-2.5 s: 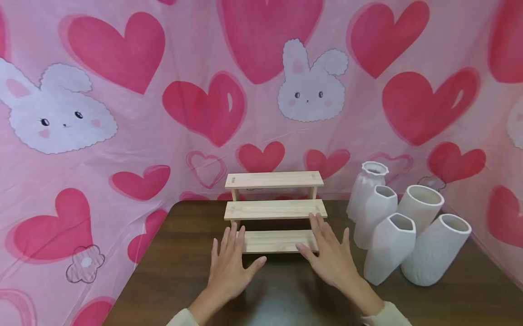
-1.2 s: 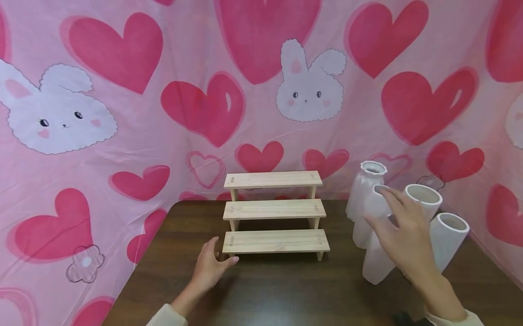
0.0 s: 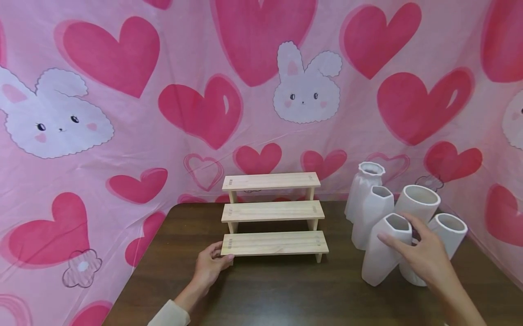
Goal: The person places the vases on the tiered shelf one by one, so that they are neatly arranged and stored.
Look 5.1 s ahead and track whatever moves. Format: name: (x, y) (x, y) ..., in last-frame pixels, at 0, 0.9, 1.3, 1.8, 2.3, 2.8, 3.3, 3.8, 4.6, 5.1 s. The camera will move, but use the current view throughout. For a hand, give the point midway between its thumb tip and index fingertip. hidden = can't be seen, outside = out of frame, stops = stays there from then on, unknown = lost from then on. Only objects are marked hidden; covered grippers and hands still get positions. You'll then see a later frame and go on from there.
white faceted vase: (385, 250) (380, 248) (360, 241) (327, 236) (298, 228) (268, 220) (254, 218) stops
right hand: (394, 227) (386, 221) (369, 212) (327, 209) (293, 205) (261, 198) (244, 198) (241, 198) (246, 194) (286, 197)

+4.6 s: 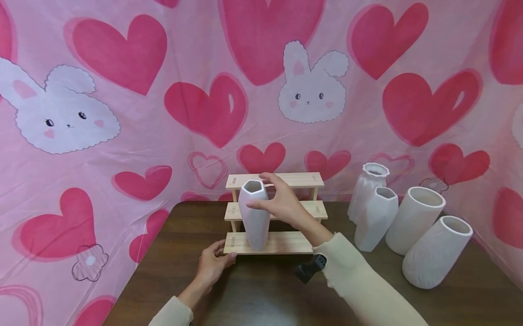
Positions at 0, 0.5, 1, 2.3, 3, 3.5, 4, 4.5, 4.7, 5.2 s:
white tapered textured vase: (436, 253) (436, 253) (436, 253) (436, 252) (435, 252) (436, 253) (428, 249) (384, 233) (363, 226) (322, 217)
right hand: (251, 191) (291, 194) (335, 198) (455, 235) (455, 235) (460, 234) (454, 231) (407, 216) (383, 209) (333, 198)

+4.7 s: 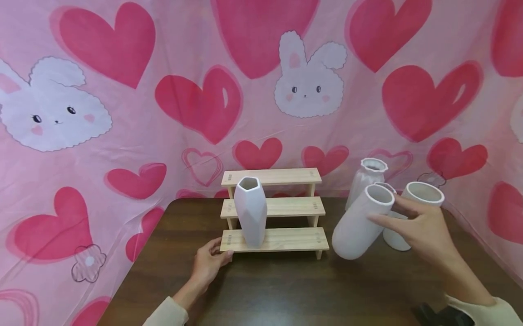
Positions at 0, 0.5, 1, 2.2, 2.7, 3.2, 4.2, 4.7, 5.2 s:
white tapered textured vase: (361, 223) (320, 213) (302, 213) stops
white faceted vase: (382, 211) (382, 211) (382, 211) (382, 211) (382, 211) (376, 213) (374, 214) (368, 201) (359, 177)
right hand: (382, 206) (331, 194) (306, 195) (328, 190) (366, 184) (377, 187) (376, 190) (375, 175) (366, 146)

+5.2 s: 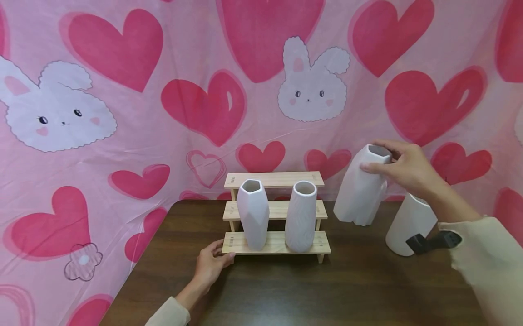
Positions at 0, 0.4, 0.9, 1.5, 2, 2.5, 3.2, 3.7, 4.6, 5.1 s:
white faceted vase: (360, 184) (345, 163) (319, 150) (282, 160) (269, 170) (264, 174) stops
right hand: (368, 152) (350, 130) (318, 120) (276, 132) (260, 146) (253, 151) (253, 154) (270, 145) (358, 159) (405, 172)

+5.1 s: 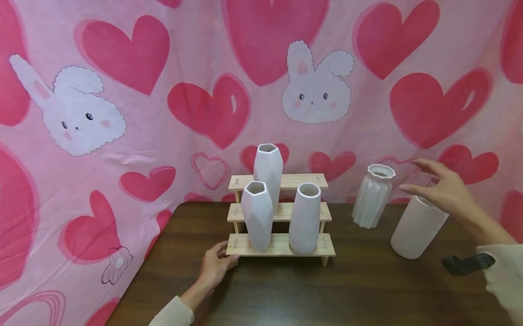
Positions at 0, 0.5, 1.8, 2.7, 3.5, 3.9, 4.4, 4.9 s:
wide white cylindrical vase: (419, 226) (418, 225) (406, 213) (351, 178) (313, 173) (307, 174) stops
right hand: (411, 174) (426, 196) (415, 185) (353, 150) (309, 154) (301, 155) (300, 154) (318, 151)

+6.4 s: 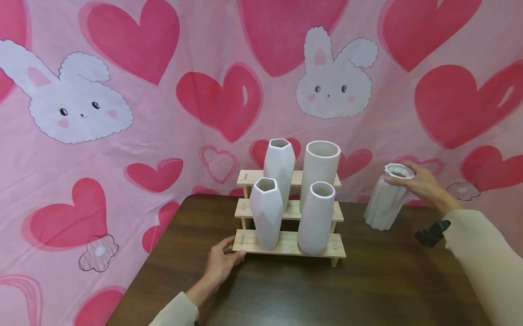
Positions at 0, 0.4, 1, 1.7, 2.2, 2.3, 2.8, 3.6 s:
white fluted vase with ruffled rim: (387, 197) (387, 199) (389, 182) (371, 146) (356, 135) (349, 132) (320, 129) (297, 136)
right hand: (395, 171) (394, 173) (400, 151) (381, 108) (359, 96) (352, 93) (321, 97) (294, 110)

